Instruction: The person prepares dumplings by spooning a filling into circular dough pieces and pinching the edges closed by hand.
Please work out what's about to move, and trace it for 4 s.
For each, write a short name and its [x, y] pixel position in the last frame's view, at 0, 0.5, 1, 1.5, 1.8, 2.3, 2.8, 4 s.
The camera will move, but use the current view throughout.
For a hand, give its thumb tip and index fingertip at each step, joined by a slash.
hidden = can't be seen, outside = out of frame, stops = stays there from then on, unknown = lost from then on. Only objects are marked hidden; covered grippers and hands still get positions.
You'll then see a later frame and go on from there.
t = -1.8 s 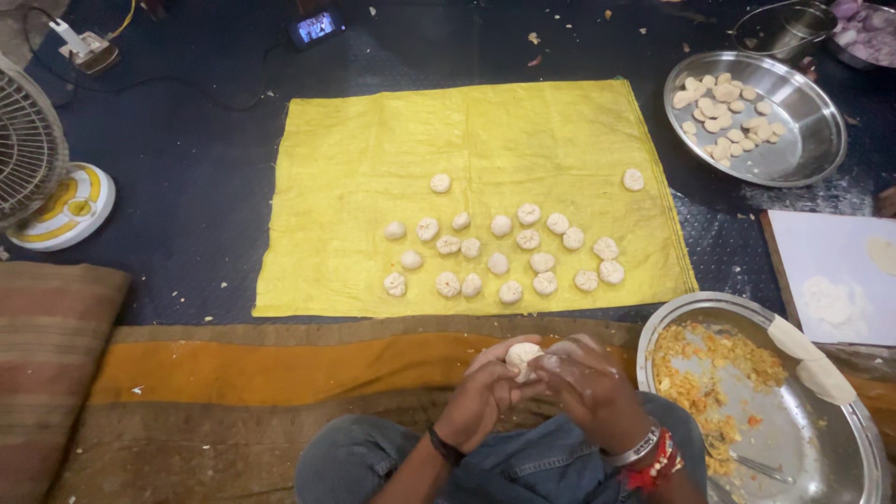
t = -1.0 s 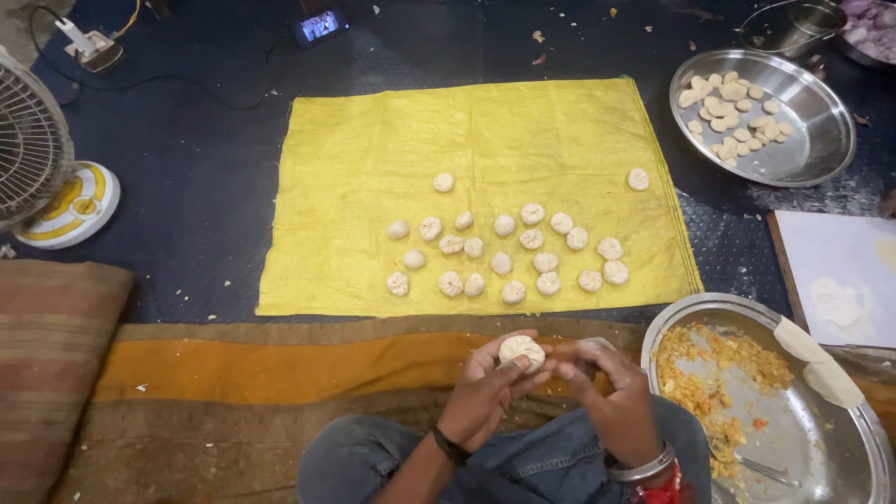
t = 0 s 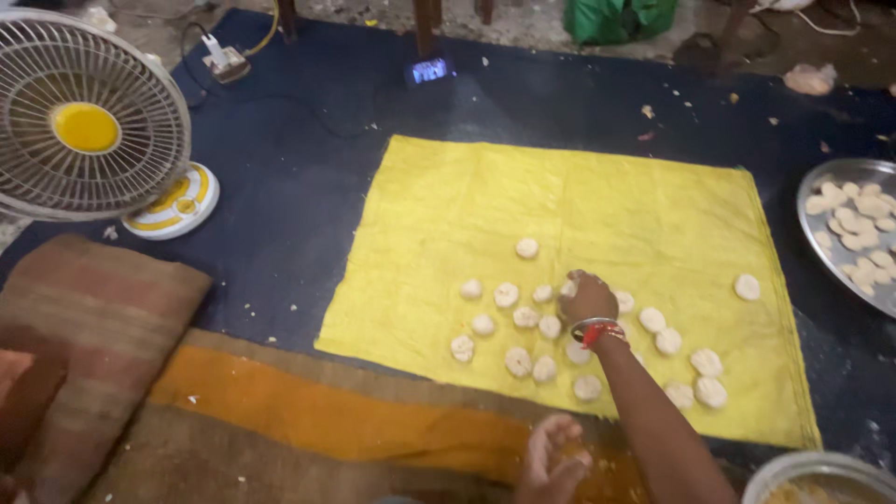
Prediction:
round stuffed dumpling: [570, 290] [507, 218] stops
round dough wrapper: [850, 420] [850, 420] [850, 420] [838, 416] [844, 403] [693, 351] [551, 383] [565, 396]
metal spoon: [777, 502] [777, 502] [777, 502] [777, 502] [777, 502] hidden hidden [713, 412]
left hand: [581, 458]/[564, 419] [583, 450]/[567, 413] [528, 375]/[542, 379] [509, 370]/[522, 378] [512, 370]/[527, 377] [530, 375]/[551, 380] [533, 366]/[542, 358] [528, 366]/[543, 357]
right hand: [564, 297]/[572, 277] [635, 320]/[644, 292] [756, 443]/[765, 427] [824, 355]/[845, 380] [827, 355]/[843, 375] [674, 318]/[665, 317] [698, 390]/[704, 381] [704, 425]/[704, 415]

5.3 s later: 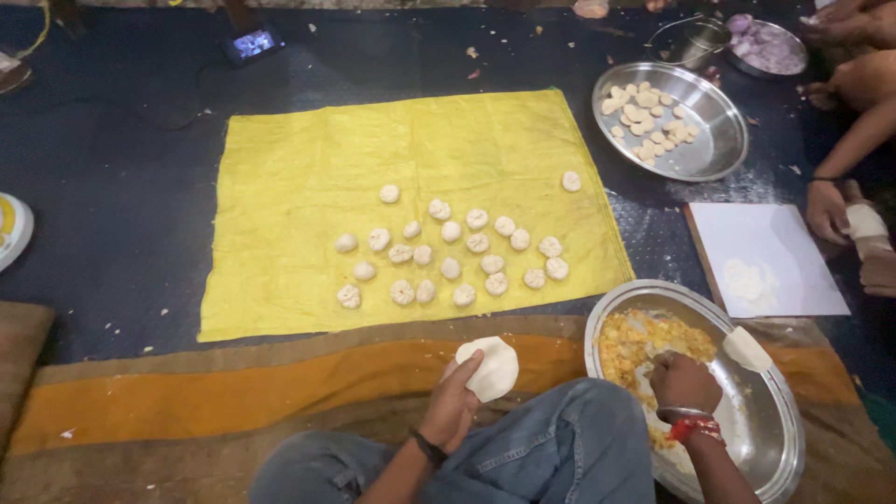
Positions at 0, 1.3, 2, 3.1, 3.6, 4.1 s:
metal spoon: [652, 364] [645, 369] [550, 345] [622, 362] [674, 406] [650, 370]
left hand: [475, 354]/[491, 345] [479, 358]/[494, 350] [473, 349]/[503, 342] [445, 340]/[483, 333] [450, 343]/[483, 335] [457, 345]/[486, 337]
right hand: [655, 366]/[650, 359] [650, 371]/[650, 369] [565, 353]/[563, 344] [635, 372]/[632, 362] [680, 408]/[682, 398] [659, 370]/[661, 365]

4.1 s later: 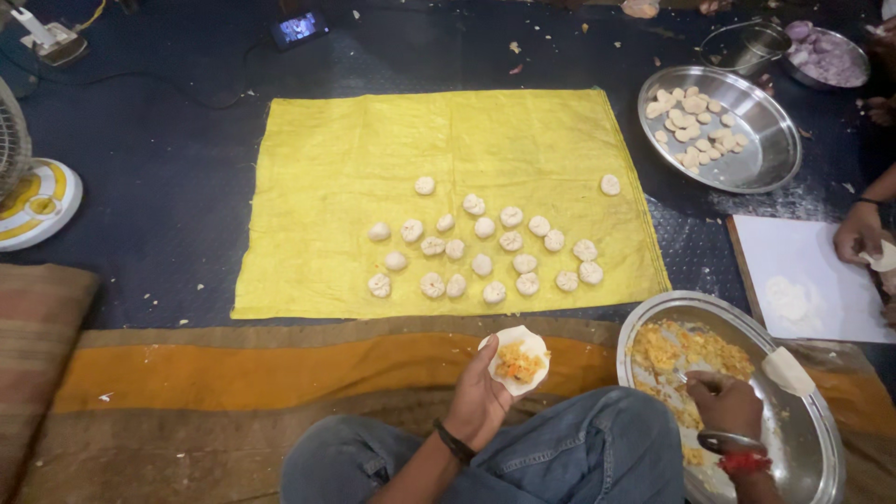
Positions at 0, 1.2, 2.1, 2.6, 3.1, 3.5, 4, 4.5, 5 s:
round dough wrapper: [517, 360] [517, 377] [520, 384] [531, 381] [535, 385] [532, 391] [531, 387] [544, 377] [533, 387]
metal spoon: [682, 379] [715, 432] stops
left hand: [490, 338]/[519, 333] [499, 341]/[541, 358] [510, 354]/[534, 362] [526, 367]/[540, 360] [534, 381]/[546, 376] [534, 394]/[543, 386] [527, 384]/[532, 371] [519, 366]/[536, 361] [531, 394]/[536, 374]
right hand: [690, 380]/[693, 376] [556, 389]/[553, 367] [548, 409]/[547, 380] [560, 397]/[561, 385] [564, 394]/[570, 387] [552, 403]/[559, 376] [554, 404]/[563, 375] [570, 395]/[574, 384] [552, 401]/[557, 382]

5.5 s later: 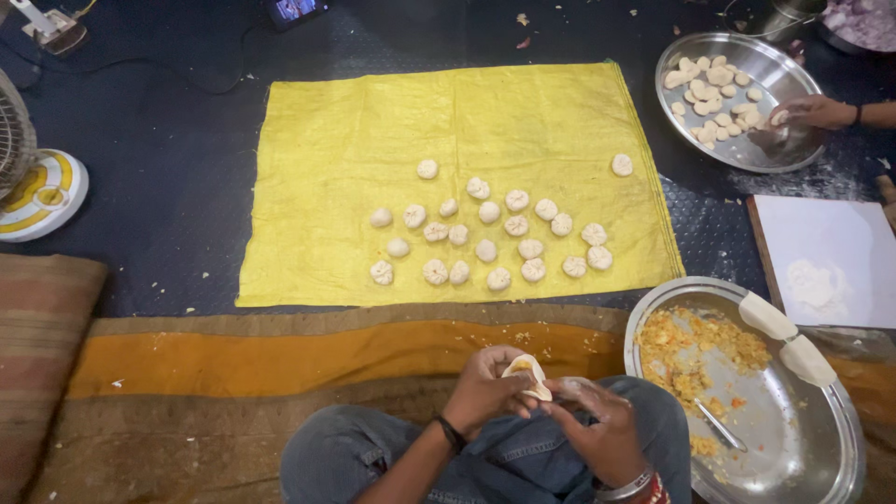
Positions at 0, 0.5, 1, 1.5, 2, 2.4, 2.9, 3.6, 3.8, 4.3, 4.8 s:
round dough wrapper: [528, 377] [530, 381] [536, 379] [535, 383] [529, 378] [531, 384] [529, 381] [540, 369] [536, 370] [530, 368] [519, 358]
left hand: [530, 376]/[532, 368] [533, 380]/[540, 371] [526, 370]/[534, 360] [534, 388]/[540, 374] [528, 375]/[533, 364] [527, 382]/[533, 344] [524, 370]/[526, 368] [524, 367]/[534, 350] [524, 367]/[534, 351] [523, 367]/[527, 355] [502, 347]/[519, 341]
right hand: [547, 407]/[551, 383] [551, 395]/[556, 384] [558, 392]/[560, 381] [553, 390]/[558, 379] [545, 395]/[545, 385] [540, 395]/[549, 368] [540, 386]/[546, 378] [554, 370]/[557, 359] [549, 377]/[550, 360] [540, 365]/[543, 360] [529, 364]/[529, 356]

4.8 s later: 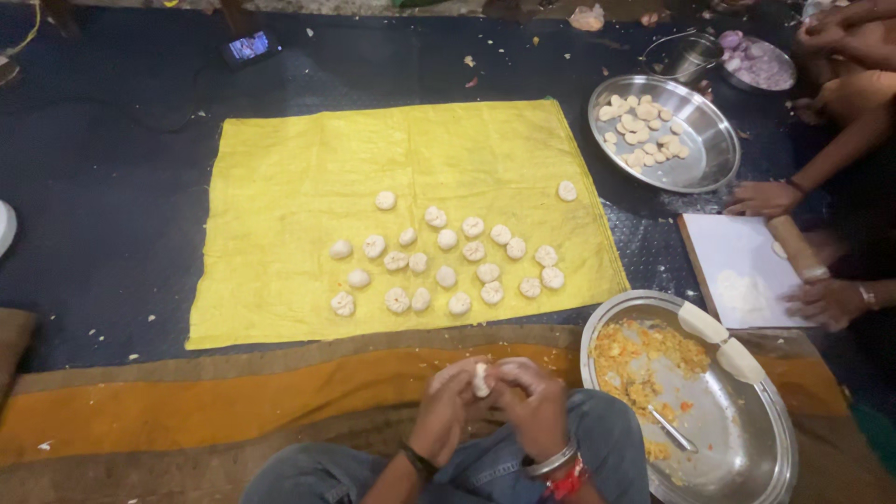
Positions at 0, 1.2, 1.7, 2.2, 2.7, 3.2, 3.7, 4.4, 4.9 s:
round dough wrapper: [482, 379] [457, 363] [474, 369] [524, 371] [532, 258] [530, 235] stops
round dough wrapper: [741, 361] [741, 361] [741, 361] [741, 361] [741, 361] [741, 361] [733, 359] [638, 286] [463, 390]
left hand: [466, 370]/[483, 363] [454, 359]/[467, 341] [449, 353]/[479, 334] [431, 351]/[458, 320] [448, 349]/[456, 331] [470, 364]/[467, 346] [470, 369]/[469, 357] [488, 383]/[484, 372] [450, 352]/[482, 353]
right hand: [493, 384]/[491, 377] [512, 385]/[504, 371] [485, 404]/[499, 357] [530, 388]/[517, 349] [525, 265]/[534, 244] [616, 284]/[630, 271] [726, 343]/[738, 340] [638, 287]/[650, 281] [599, 350]/[602, 339]

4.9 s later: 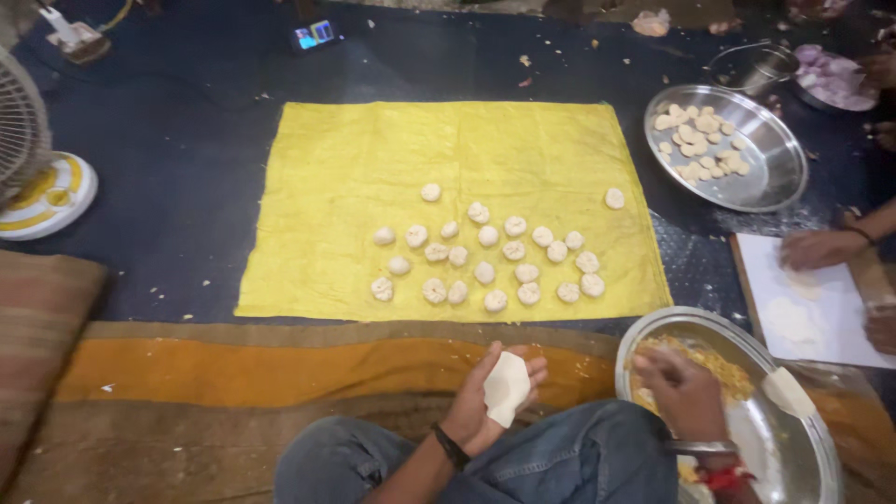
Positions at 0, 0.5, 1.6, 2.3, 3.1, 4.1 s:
round dough wrapper: [505, 388] [501, 378] [505, 382] [509, 388] [523, 389] [533, 393]
metal spoon: [701, 449] [699, 447] hidden hidden [685, 406] [625, 385]
left hand: [491, 349]/[522, 354] [500, 367]/[505, 361] [505, 372]/[517, 368] [511, 375]/[522, 370] [508, 363]/[528, 361] [506, 361]/[536, 363]
right hand: [643, 365]/[647, 355] [702, 451]/[716, 441] [719, 429]/[718, 424] [704, 430]/[697, 418] [697, 412]/[682, 407] [644, 407]/[629, 395]

